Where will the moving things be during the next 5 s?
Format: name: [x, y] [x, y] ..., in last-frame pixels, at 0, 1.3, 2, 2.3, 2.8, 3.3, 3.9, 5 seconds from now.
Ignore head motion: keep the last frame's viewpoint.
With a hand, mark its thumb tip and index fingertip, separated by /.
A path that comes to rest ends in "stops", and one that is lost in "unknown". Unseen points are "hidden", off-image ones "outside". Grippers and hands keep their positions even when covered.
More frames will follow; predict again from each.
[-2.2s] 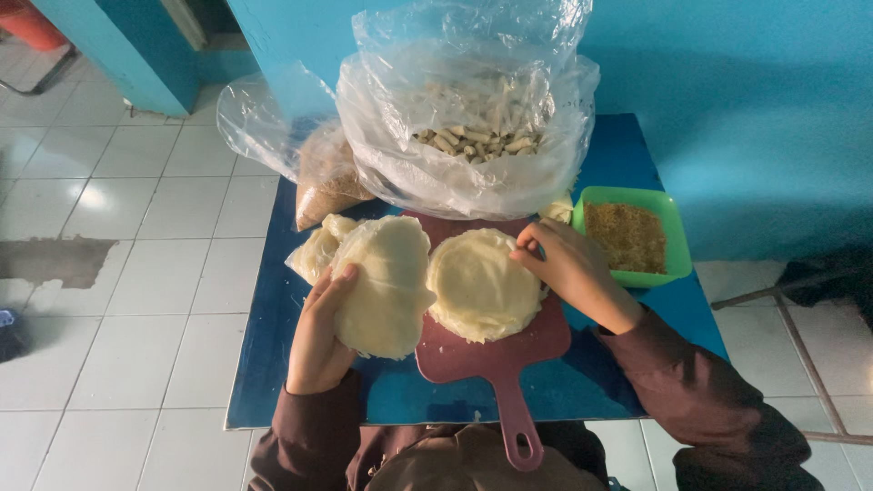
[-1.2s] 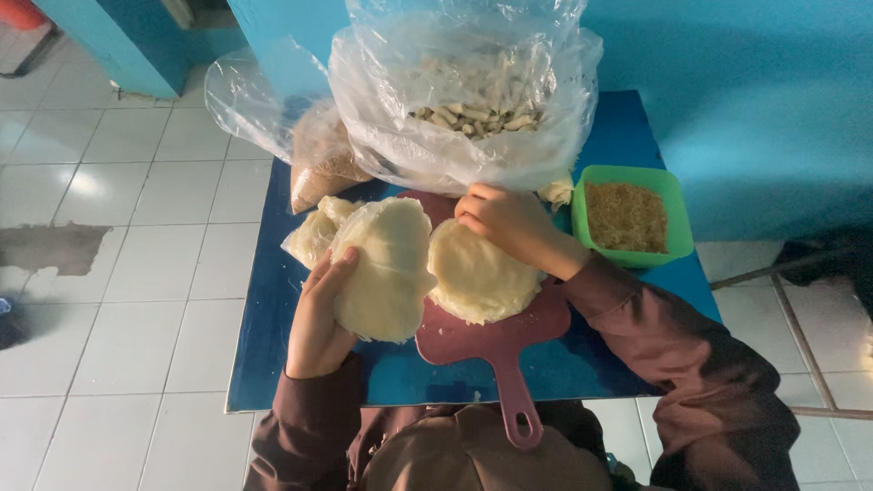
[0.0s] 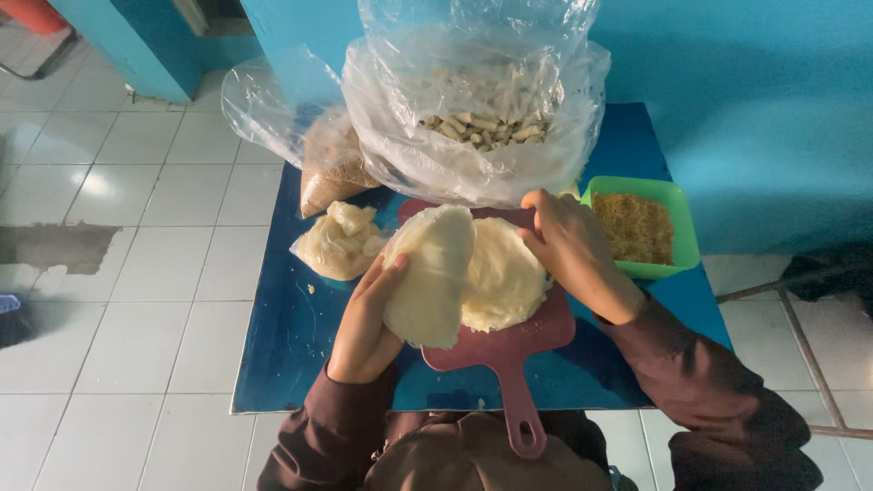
stack of thin round pastry wrappers: [430, 276] [453, 278] [394, 276] [374, 285] [365, 280] stops
thin round pastry wrapper: hidden [495, 255] [508, 227] [551, 222] [487, 245] [489, 264] stops
left hand: [400, 258]/[421, 234] [441, 302]/[445, 237] [371, 302]/[377, 226] [336, 310]/[344, 233] [336, 307]/[340, 229] [335, 304]/[337, 230] [335, 306]/[333, 236] [338, 306]/[337, 239]
right hand: [516, 234]/[525, 211] [518, 221]/[512, 216] [555, 186]/[548, 177] [578, 171]/[572, 163] [526, 221]/[519, 214] [534, 264]/[523, 241] [499, 302]/[500, 295] [536, 234]/[536, 227]

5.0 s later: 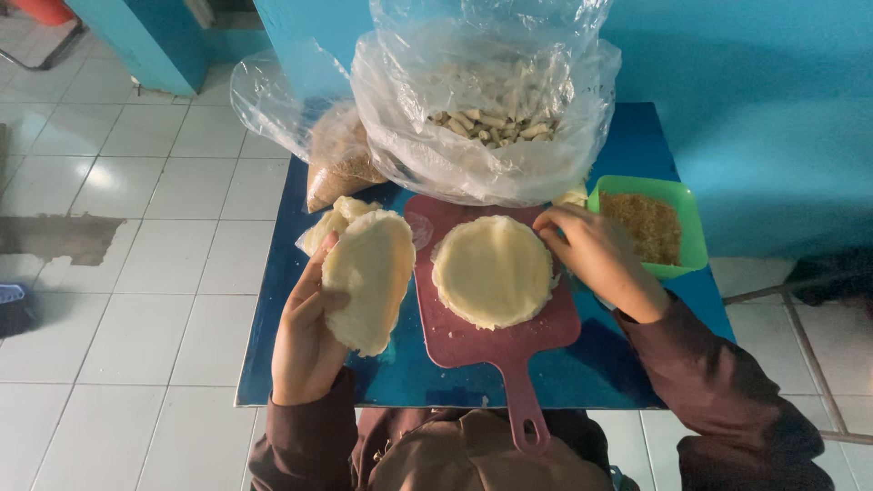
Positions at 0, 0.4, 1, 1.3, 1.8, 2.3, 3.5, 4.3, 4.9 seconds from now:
stack of thin round pastry wrappers: [368, 280] [372, 281] [383, 279] [438, 283] [493, 254] [458, 248] [463, 270] [461, 269] [443, 271]
thin round pastry wrapper: [494, 269] [492, 268] [489, 268] [513, 290] stops
thin round pastry wrapper: hidden hidden hidden hidden hidden hidden [478, 273] [484, 266] [501, 245]
left hand: [342, 301]/[342, 234] [345, 300]/[345, 234] [359, 298]/[360, 233] [406, 297]/[421, 231] [457, 303]/[483, 268] [473, 303]/[483, 283] [450, 281]/[448, 247] [458, 284]/[467, 253] [423, 278]/[439, 248]
right hand: [541, 233]/[541, 226] [519, 249]/[521, 235] [508, 262]/[508, 248] [482, 293]/[472, 214] [507, 226]/[522, 170] [487, 283]/[484, 271] [491, 268]/[478, 252] [485, 247]/[496, 230] [530, 211]/[537, 218]

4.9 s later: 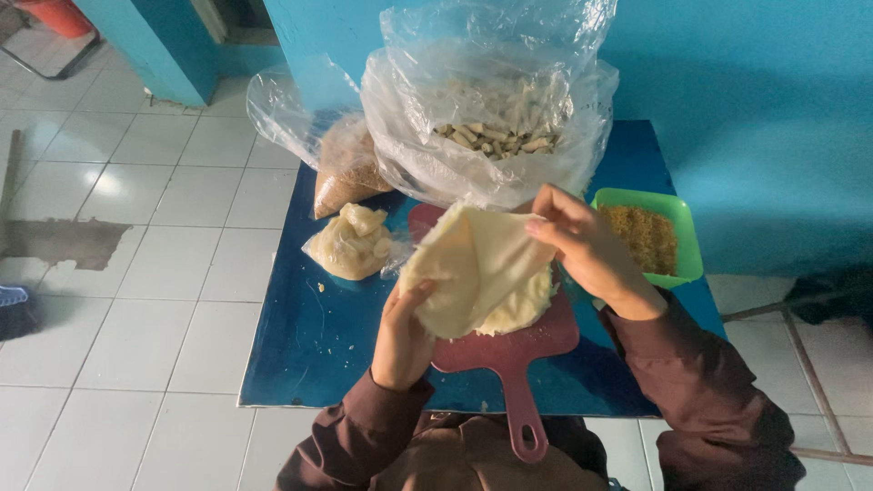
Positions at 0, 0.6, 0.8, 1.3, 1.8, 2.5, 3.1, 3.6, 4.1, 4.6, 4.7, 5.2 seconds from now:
stack of thin round pastry wrappers: [445, 280] [430, 281] [426, 279] [355, 262] [359, 265] [365, 268] [369, 270] [373, 271] [407, 276] [461, 277] [462, 277] [456, 280]
thin round pastry wrapper: [502, 255] [502, 241] [507, 235] [559, 219] [495, 269] [489, 271] [487, 271] [488, 271] [507, 261] stops
left hand: [425, 286]/[441, 257] [404, 265]/[431, 252] [387, 262]/[416, 243] [312, 262]/[336, 236] [318, 261]/[342, 237] [326, 264]/[351, 239] [332, 266]/[352, 239] [335, 267]/[354, 240] [370, 273]/[399, 250] [426, 293]/[461, 258] [433, 303]/[460, 250] [431, 292]/[467, 265]
right hand: [530, 222]/[537, 230] [532, 204]/[513, 205] [560, 183]/[542, 187] [579, 187]/[564, 174] [540, 260]/[526, 234] [515, 324]/[516, 305] [505, 299]/[510, 282] [508, 289]/[508, 282] [520, 283]/[509, 272] [451, 346]/[463, 309] [451, 345]/[463, 308] [474, 307]/[476, 298]

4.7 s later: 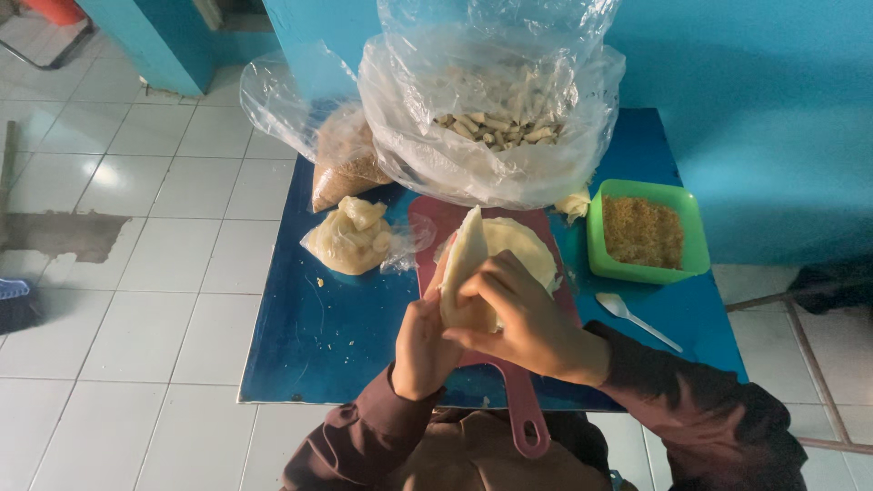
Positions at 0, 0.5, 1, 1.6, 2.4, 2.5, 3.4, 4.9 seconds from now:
stack of thin round pastry wrappers: [464, 270] [457, 273] [451, 272] [424, 283] [372, 268] [370, 270] [368, 270] [396, 269]
thin round pastry wrapper: hidden [468, 291] [472, 286] [514, 236] [492, 245] [490, 264] [497, 272] [496, 272]
left hand: [434, 297]/[461, 243] [432, 285]/[468, 258] [425, 280]/[453, 249] [378, 276]/[411, 251] [321, 270]/[349, 245] [322, 271]/[348, 247] [326, 271]/[351, 247] [355, 266]/[386, 247]
right hand: [453, 339]/[465, 302] [475, 301]/[478, 291] [487, 278]/[485, 276] [546, 210]/[548, 206] [543, 229]/[526, 195] [524, 253]/[501, 221] [545, 281]/[521, 231] [463, 287]/[450, 278]

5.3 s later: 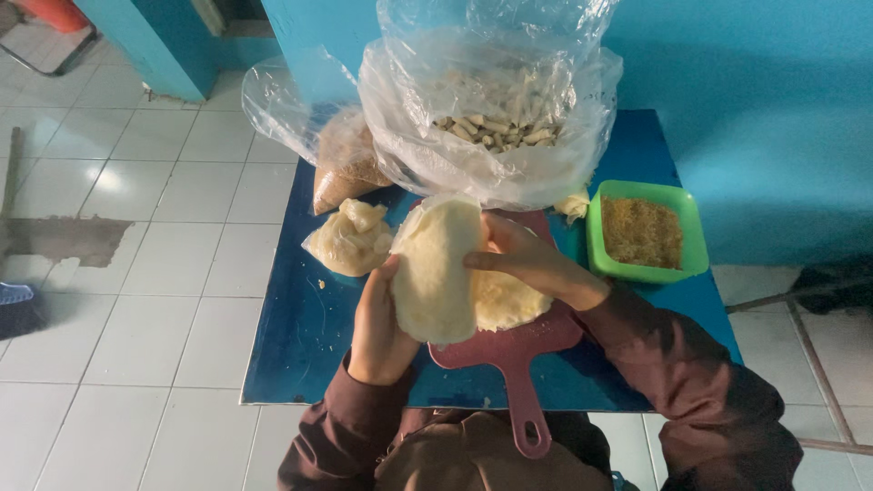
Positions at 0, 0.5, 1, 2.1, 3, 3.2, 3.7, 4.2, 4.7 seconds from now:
stack of thin round pastry wrappers: [436, 269] [475, 262] [457, 259] [465, 260] [461, 260] [468, 274] [464, 289] [459, 306] [361, 288]
thin round pastry wrapper: hidden hidden hidden [489, 286] [479, 289] [491, 289] [484, 277] [517, 269] [545, 257]
left hand: [390, 260]/[425, 242] [460, 307]/[471, 254] [468, 309]/[470, 256] [472, 306]/[452, 248] [470, 294]/[451, 245] [464, 292]/[451, 246] [463, 291]/[455, 257] [431, 295]/[439, 258] [321, 275]/[339, 237]
right hand: [463, 260]/[448, 227] [507, 226]/[513, 185] [494, 313]/[491, 292] [508, 270]/[507, 259] [484, 301]/[489, 288] [508, 276]/[517, 259] [485, 301]/[480, 263] [515, 221]/[522, 221] [538, 217]/[527, 210]

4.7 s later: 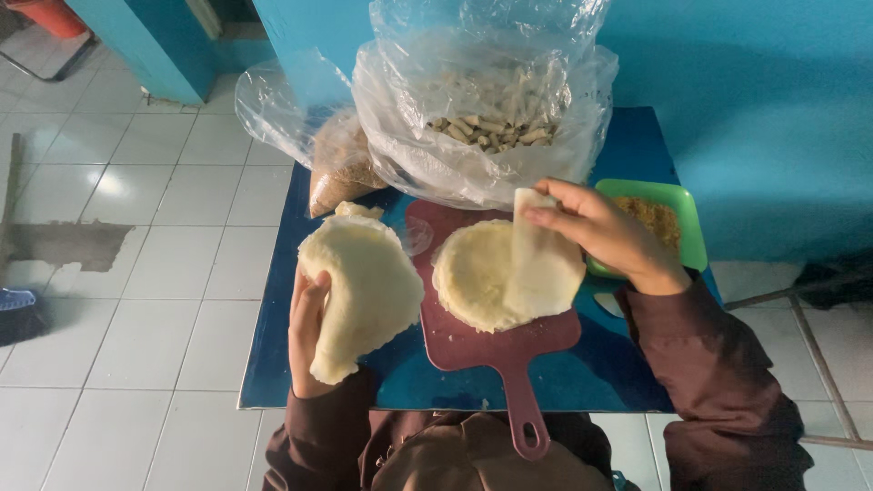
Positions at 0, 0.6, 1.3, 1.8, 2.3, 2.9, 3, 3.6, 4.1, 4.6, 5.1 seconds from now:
stack of thin round pastry wrappers: [359, 291] [364, 291] [369, 293] [371, 297] [372, 301] [392, 299] [396, 297] [424, 287] [466, 279] stops
thin round pastry wrapper: [544, 256] [493, 269] [488, 271] [489, 272] [492, 274] [489, 274] [491, 274] [498, 272] [504, 250] stops
left hand: [318, 278]/[337, 239] [328, 271]/[338, 234] [336, 273]/[345, 235] [338, 275]/[346, 239] [337, 277]/[347, 242] [359, 278]/[369, 245] [363, 277]/[374, 247] [385, 282]/[398, 249] [440, 291]/[449, 260] [450, 299]/[453, 261] [454, 298]/[455, 258]
right hand: [536, 217]/[525, 209] [507, 239]/[499, 232] [497, 275]/[473, 256] [497, 272]/[493, 263] [508, 247]/[500, 232] [540, 304]/[535, 298] [544, 301]/[538, 294] [548, 307]/[545, 299] [481, 340]/[482, 308] [492, 299]/[494, 289] [488, 296]/[486, 289]

